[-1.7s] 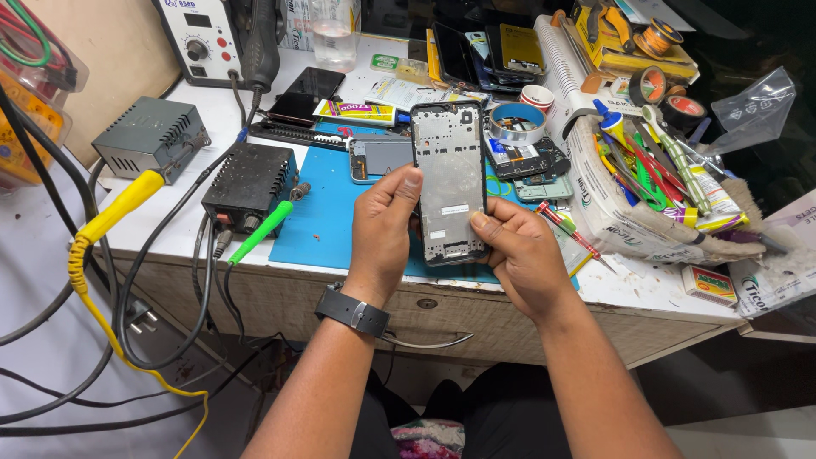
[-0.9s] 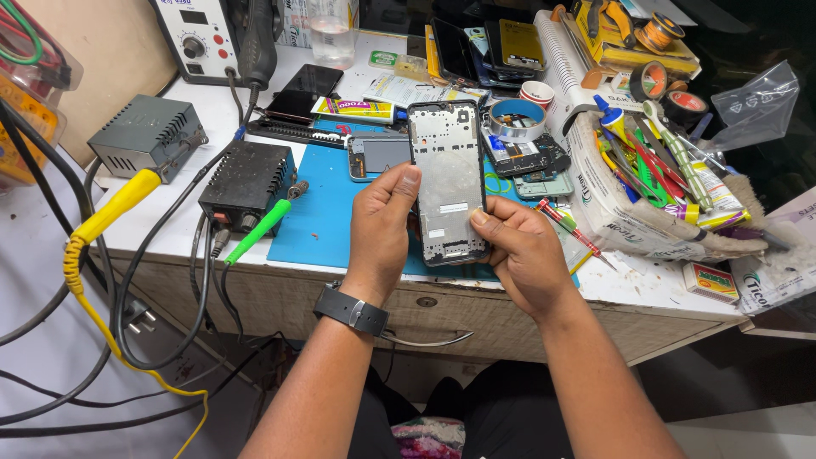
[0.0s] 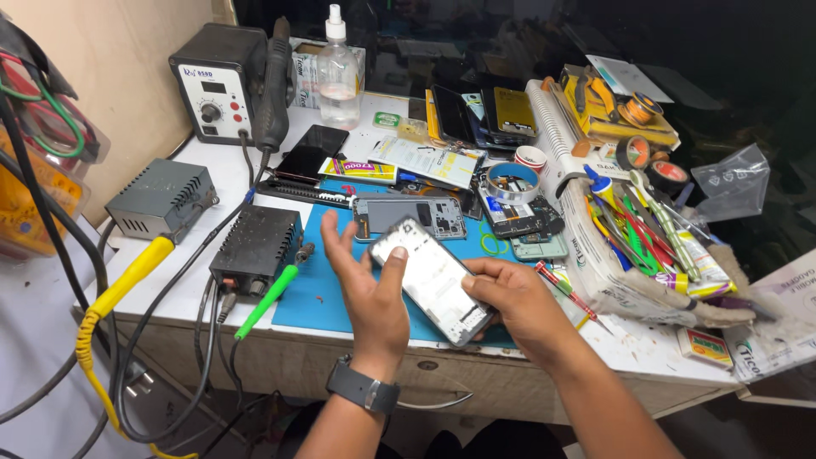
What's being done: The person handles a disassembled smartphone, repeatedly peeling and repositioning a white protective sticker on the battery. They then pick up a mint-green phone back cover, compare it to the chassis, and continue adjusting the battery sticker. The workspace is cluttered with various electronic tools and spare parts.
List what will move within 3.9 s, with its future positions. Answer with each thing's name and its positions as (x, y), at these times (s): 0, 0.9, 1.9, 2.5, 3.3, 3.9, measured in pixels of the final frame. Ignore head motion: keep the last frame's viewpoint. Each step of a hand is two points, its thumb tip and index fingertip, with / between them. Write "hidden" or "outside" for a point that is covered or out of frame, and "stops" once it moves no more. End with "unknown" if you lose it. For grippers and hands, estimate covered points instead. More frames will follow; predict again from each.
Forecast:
phone chassis with battery: (432, 280) (422, 277) (453, 298) stops
white and yellow packaging sleeve: (427, 159) (427, 159) (432, 126) (479, 185) (371, 103) (426, 139)
left hand: (400, 251)/(333, 213) (410, 254)/(366, 205) (419, 252)/(383, 204) (482, 249)/(441, 176) (340, 73)/(345, 67) (412, 129)/(393, 120)
right hand: (466, 277)/(445, 276) (452, 304)/(462, 284) (481, 159)/(473, 131) (537, 215)/(541, 185) (551, 261)/(563, 237) (544, 275)/(566, 244)

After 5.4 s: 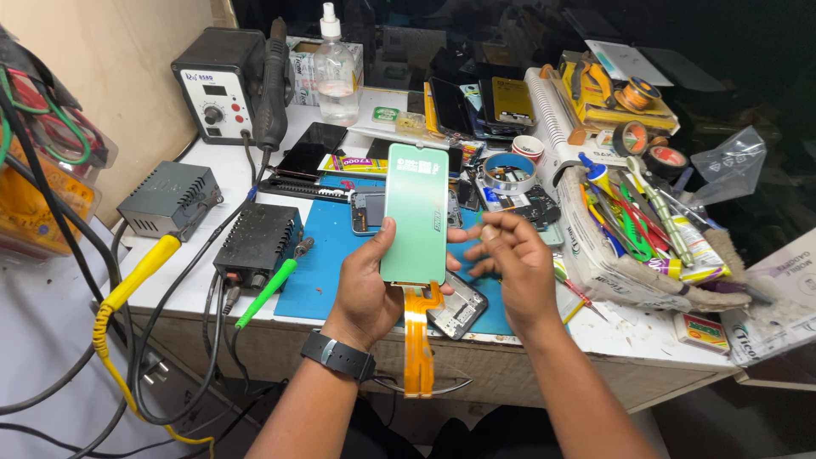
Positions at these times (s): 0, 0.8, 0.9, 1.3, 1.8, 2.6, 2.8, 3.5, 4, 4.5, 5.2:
phone chassis with battery: (451, 303) (451, 303) (451, 303) (451, 303) (451, 303) (451, 303) (451, 303) (451, 303) (451, 303) (430, 287) (427, 298)
mint-green and black display panel with flex cable: (416, 214) (404, 218) (410, 219) (418, 218) (434, 224) (432, 224) (431, 225) (502, 230) (550, 217) (493, 222) (498, 250)
left hand: (385, 214)/(446, 221) (375, 221)/(431, 222) (384, 222)/(438, 224) (393, 223)/(445, 232) (413, 234)/(458, 234) (408, 233)/(457, 227) (410, 234)/(457, 228) (460, 228)/(489, 240) (412, 222)/(432, 249) (427, 296)/(376, 252) (411, 288)/(420, 276)
right hand: (488, 230)/(481, 217) (436, 316)/(444, 225) (436, 302)/(446, 220) (449, 296)/(448, 235) (445, 279)/(463, 213) (479, 265)/(471, 217) (481, 260)/(468, 219) (532, 270)/(474, 217) (557, 255)/(522, 196) (488, 247)/(471, 224) (502, 277)/(478, 240)

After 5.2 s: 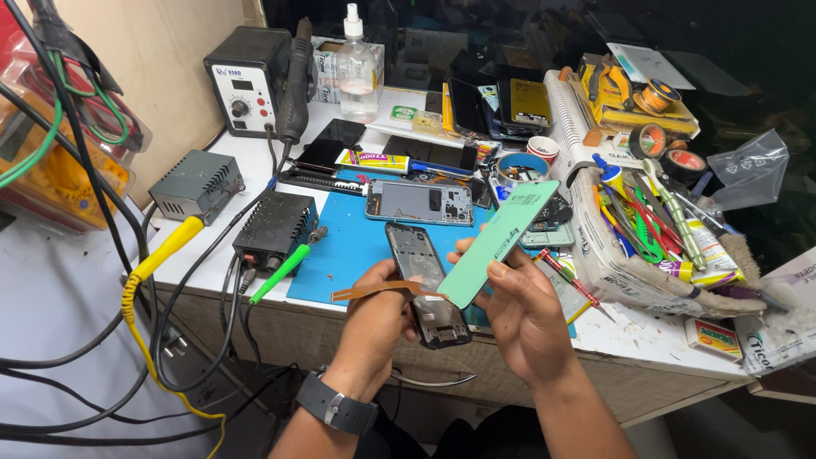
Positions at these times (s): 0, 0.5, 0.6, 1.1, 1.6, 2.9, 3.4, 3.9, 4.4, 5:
phone chassis with battery: (427, 284) (431, 271) (429, 275) (441, 264) (457, 283) (470, 295) (463, 312) (469, 318) (457, 314) (364, 313)
mint-green and black display panel with flex cable: (498, 242) (536, 248) (542, 250) (544, 289) (578, 305) (614, 331) (612, 326) (617, 332) (624, 321) (475, 242)
left hand: (414, 277)/(424, 267) (390, 269)/(430, 252) (386, 270)/(434, 253) (407, 280)/(451, 250) (435, 290)/(475, 257) (465, 312)/(484, 272) (463, 317)/(473, 267) (476, 323)/(482, 279) (458, 312)/(468, 269) (335, 303)/(377, 276)
right hand: (500, 267)/(480, 233) (531, 280)/(517, 225) (535, 282)/(522, 228) (524, 370)/(516, 248) (567, 379)/(535, 256) (640, 392)/(579, 274) (616, 411)/(566, 272) (618, 407)/(558, 287) (587, 383)/(560, 260) (468, 254)/(492, 199)

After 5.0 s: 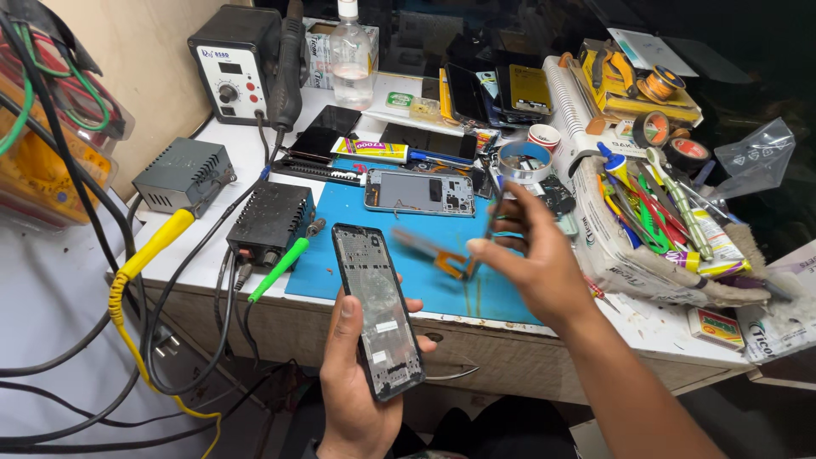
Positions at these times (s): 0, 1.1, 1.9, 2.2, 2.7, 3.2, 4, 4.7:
phone chassis with battery: (379, 311) (439, 192) (455, 193) (453, 195) (459, 191) (425, 205) (423, 207) (431, 212)
mint-green and black display panel with flex cable: (486, 236) (386, 248) stops
left hand: (342, 299)/(383, 270) (397, 181)/(442, 167) (448, 214)/(446, 172) (452, 218)/(446, 174) (459, 227)/(449, 174) (414, 214)/(417, 176) (394, 214)/(422, 183) (410, 218)/(428, 184)
right hand: (477, 248)/(500, 191) (455, 258)/(460, 225) (446, 264)/(460, 224) (450, 264)/(455, 226) (458, 265)/(474, 221) (484, 236)/(481, 204) (440, 288)/(439, 229) (453, 290)/(445, 232)

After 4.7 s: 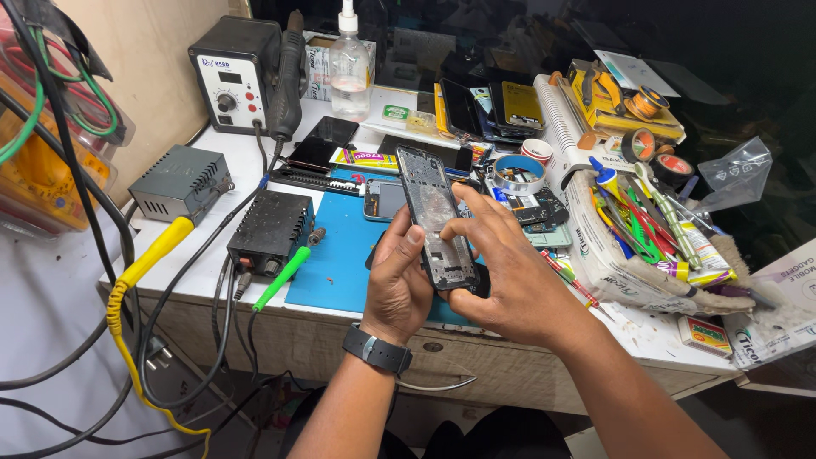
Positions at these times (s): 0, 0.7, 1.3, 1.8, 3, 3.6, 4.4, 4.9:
phone chassis with battery: (436, 219) (454, 218) (465, 223) (466, 217) (504, 238) (490, 286) (446, 340) (452, 350)
left hand: (417, 226)/(431, 192) (449, 251)/(450, 193) (461, 276)/(458, 192) (455, 274)/(458, 195) (496, 263)/(476, 204) (464, 241)/(472, 226) (418, 273)/(442, 229) (422, 285)/(455, 250)
right hand: (457, 296)/(449, 239) (464, 296)/(464, 236) (464, 299)/(474, 236) (469, 290)/(474, 228) (517, 284)/(500, 244) (524, 330)/(490, 274) (477, 403)/(497, 340) (481, 406)/(491, 366)

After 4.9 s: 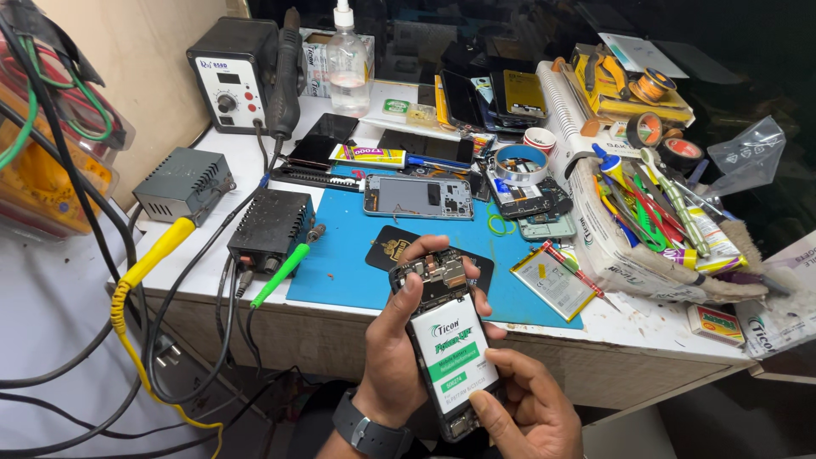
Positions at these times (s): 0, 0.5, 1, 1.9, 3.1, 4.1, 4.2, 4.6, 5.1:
phone chassis with battery: (447, 342) (454, 364) (457, 373) (444, 361) (453, 348) (431, 249) (431, 243) (429, 233) (426, 237)
left hand: (411, 276)/(445, 241) (443, 309)/(455, 271) (448, 313)/(464, 272) (431, 298)/(439, 261) (447, 277)/(452, 250) (419, 192)/(420, 178) (421, 191)/(422, 179) (426, 178)/(428, 167) (424, 184)/(424, 175)
right hand: (481, 397)/(491, 357) (499, 366)/(503, 346) (475, 340)/(481, 320) (495, 393)/(497, 353) (460, 416)/(464, 361) (454, 275)/(449, 252) (448, 277)/(446, 246) (441, 272)/(444, 235) (445, 284)/(433, 251)

